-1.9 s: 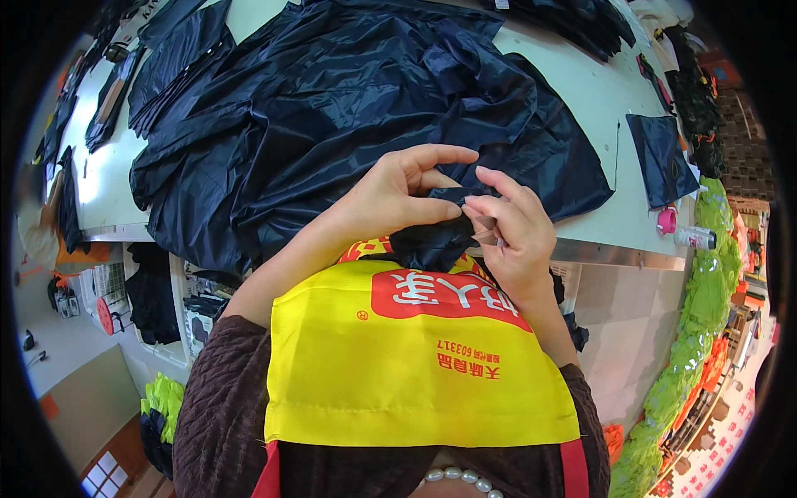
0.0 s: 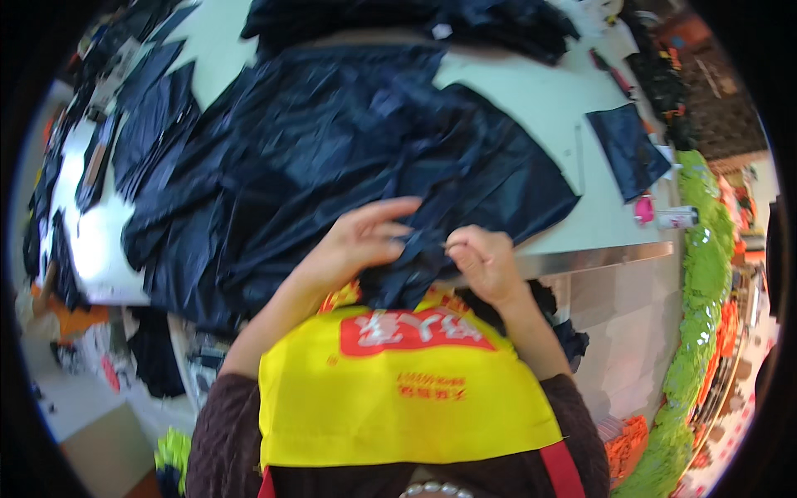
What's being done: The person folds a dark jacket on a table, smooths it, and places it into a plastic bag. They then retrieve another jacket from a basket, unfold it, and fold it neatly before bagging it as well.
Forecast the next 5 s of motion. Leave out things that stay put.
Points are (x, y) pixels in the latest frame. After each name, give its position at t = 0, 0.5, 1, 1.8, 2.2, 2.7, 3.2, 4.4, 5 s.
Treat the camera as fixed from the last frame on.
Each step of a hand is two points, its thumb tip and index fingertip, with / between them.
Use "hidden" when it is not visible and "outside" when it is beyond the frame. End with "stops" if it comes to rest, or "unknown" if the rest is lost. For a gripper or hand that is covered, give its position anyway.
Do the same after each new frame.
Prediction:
dark navy jacket: (349, 174) (379, 156) (405, 151) (381, 156) (348, 164) (272, 219) (301, 235) (361, 165) (365, 143)
pink thread snips: (453, 245) (605, 217) stops
left hand: (400, 252)/(414, 208) (377, 296)/(377, 243) (372, 251)/(374, 237) (375, 231)/(372, 228) (302, 270)/(302, 261) (400, 197)/(354, 158) (392, 324)/(395, 288) (86, 84)/(89, 85) (355, 262)/(332, 216)
right hand: (447, 252)/(452, 248) (598, 216)/(606, 217) (409, 254)/(401, 225) (427, 189)/(420, 179) (470, 153)/(471, 136) (425, 273)/(421, 256) (341, 120)/(337, 98) outside (463, 198)/(496, 182)

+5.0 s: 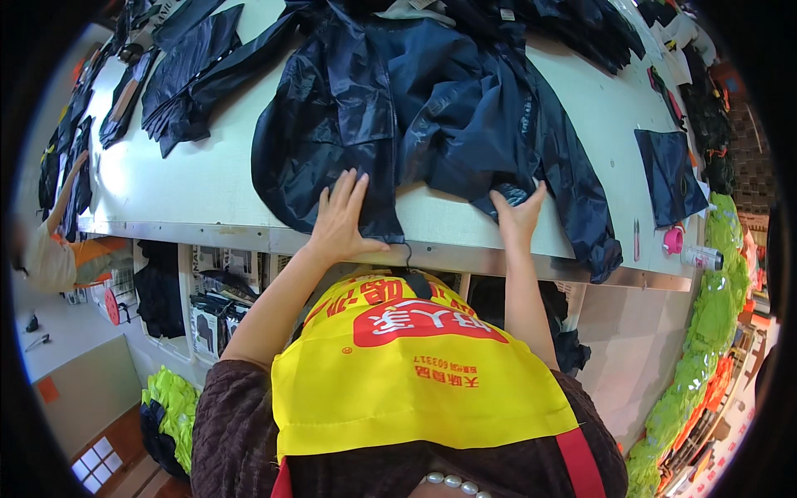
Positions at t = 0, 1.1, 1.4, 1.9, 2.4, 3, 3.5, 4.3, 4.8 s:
dark navy jacket: (417, 112) (438, 128) (435, 139) (415, 127) (421, 127) (414, 120) (405, 127) (408, 135) (400, 134)
left hand: (385, 233)/(370, 181) (322, 180)/(335, 159) (359, 211)/(389, 181) (476, 181)/(471, 189) (480, 194)/(478, 197) (488, 207)/(482, 210) (492, 173)/(486, 185) (495, 166)/(485, 171) (446, 186)/(435, 182)
right hand: (507, 188)/(542, 179) (576, 228)/(587, 221) (511, 205)/(524, 185) (456, 228)/(461, 210) (484, 218)/(488, 193) (477, 226)/(484, 220) (469, 239)/(478, 237) (464, 254)/(466, 231) (476, 228)/(469, 231)

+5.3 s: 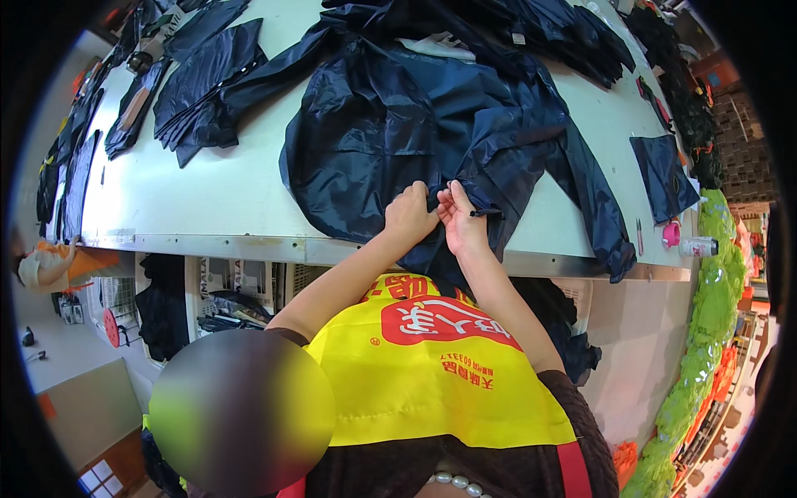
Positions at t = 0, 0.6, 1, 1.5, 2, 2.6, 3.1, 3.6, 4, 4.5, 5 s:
dark navy jacket: (430, 137) (425, 134) (437, 127) (446, 126) (446, 130) (451, 135) (450, 137) (448, 142) (453, 141) (453, 156) (395, 159)
left hand: (434, 207)/(422, 194) (439, 235)/(424, 225) (395, 186)/(410, 211) (413, 177)/(419, 189) (449, 197)/(455, 210) (474, 208)/(481, 213) (480, 206)/(485, 211) (469, 219)/(474, 221) (460, 219)/(463, 222) (431, 232)/(422, 238) (282, 169)/(272, 156)
right hand: (453, 183)/(453, 184) (448, 180)/(469, 170) (462, 182)/(469, 171) (470, 191)/(475, 182) (478, 198)/(476, 193) (491, 214)/(493, 219) (493, 219)/(496, 216) (485, 227)/(477, 223) (472, 237)/(475, 218) (516, 157)/(522, 145) (581, 323)/(583, 320)

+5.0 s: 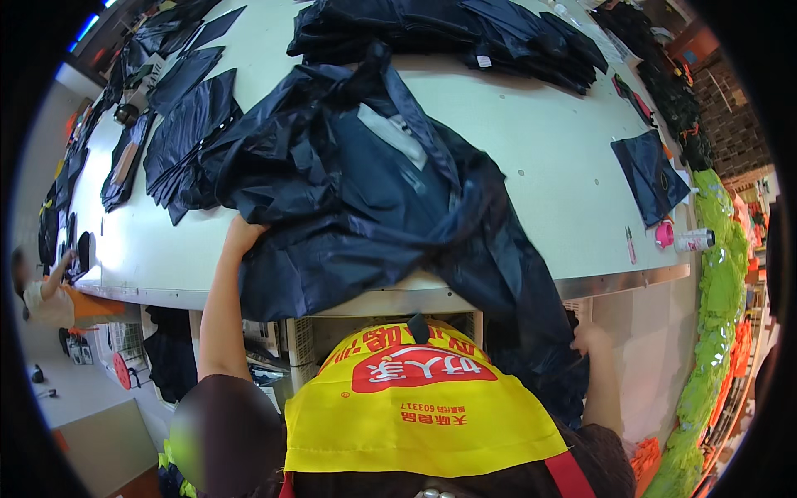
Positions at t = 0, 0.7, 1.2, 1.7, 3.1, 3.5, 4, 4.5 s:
dark navy jacket: (374, 205) (365, 195) (388, 201) (382, 202) (396, 201) (384, 178) (400, 178) (405, 186)
left hand: (268, 223)/(258, 211) (219, 261)/(222, 258) (275, 227)/(271, 233) (276, 225)/(288, 227) (235, 177)/(260, 198) (202, 142)/(208, 146) (450, 176)/(446, 147) (438, 164)/(433, 162)
right hand: (578, 341)/(580, 337) (520, 110)/(519, 98) (527, 139)/(529, 123) (404, 252)/(397, 251) (490, 119)/(494, 115) (513, 95)/(517, 96) (497, 166)/(492, 155) (522, 153)/(520, 150)

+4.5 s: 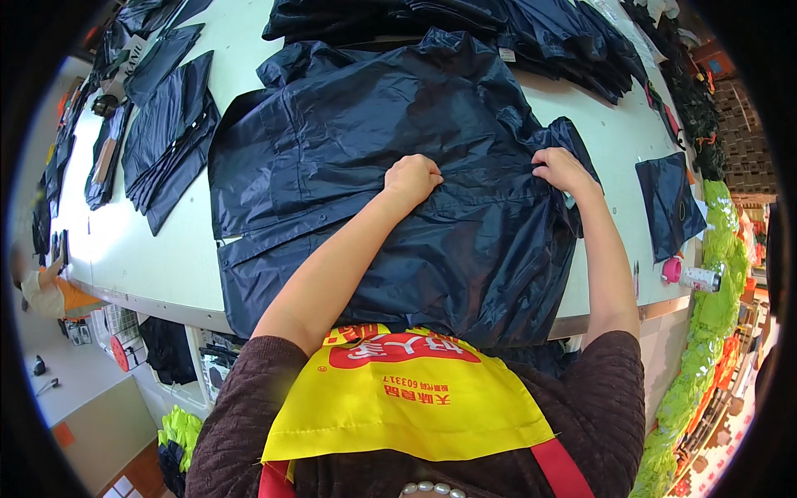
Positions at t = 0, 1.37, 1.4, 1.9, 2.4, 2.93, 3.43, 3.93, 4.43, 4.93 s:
dark navy jacket: (398, 199) (350, 202) (349, 202) (332, 204) (336, 199) (361, 200) (389, 195) (322, 279) (214, 342) (391, 210)
left hand: (438, 179)/(433, 174) (312, 224)/(314, 213) (294, 229)/(297, 218) (230, 226)/(232, 220) (230, 225)/(229, 225) (229, 222)/(222, 224) (441, 319)/(439, 275) (210, 354)/(209, 337) (61, 376)/(57, 361) unknown
right hand: (538, 171)/(536, 165) (353, 207)/(342, 193) (345, 208)/(335, 197) (332, 197)/(333, 192) (336, 198)/(338, 193) (336, 201)/(341, 185) (547, 242)/(541, 238) (437, 253)/(460, 217) (401, 345)/(366, 344) (598, 311)/(580, 285)

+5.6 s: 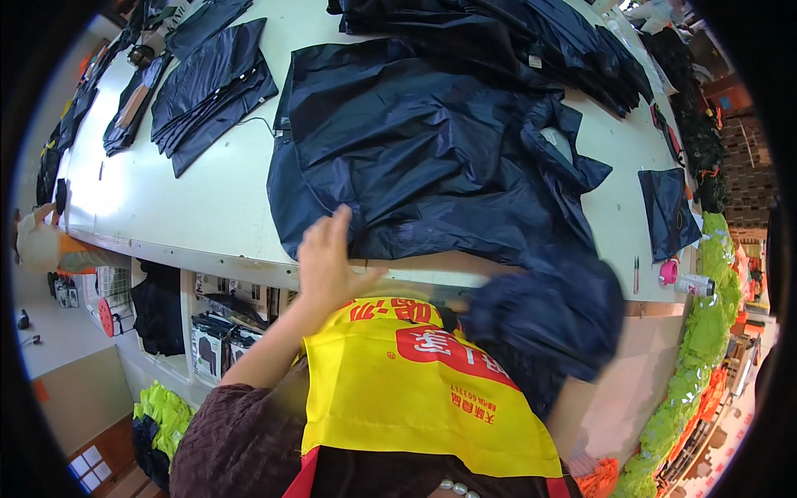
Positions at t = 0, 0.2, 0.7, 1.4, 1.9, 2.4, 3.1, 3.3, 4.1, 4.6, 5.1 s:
dark navy jacket: (436, 162) (436, 169) (467, 177) (440, 172) (433, 183) (423, 147) (440, 165) (435, 163) (436, 182) (437, 190) (416, 171)
left hand: (374, 263)/(343, 211) (362, 256)/(361, 227) (307, 241)/(304, 233) (252, 231)/(259, 228) (261, 229)/(255, 233) (274, 38)/(271, 43) (360, 160)/(348, 125) (336, 180)/(325, 145) (493, 304)/(515, 282) (485, 308)/(508, 280) (288, 250)/(278, 222)
right hand: (605, 318)/(598, 299) (592, 333)/(591, 337) (573, 232)/(585, 214) (612, 187)/(631, 188) (536, 257)/(551, 238) (569, 136)/(582, 123) (550, 141)/(566, 125) (548, 199)/(571, 182) (530, 347)/(535, 338) (586, 331)/(593, 322) (479, 288)/(491, 256)

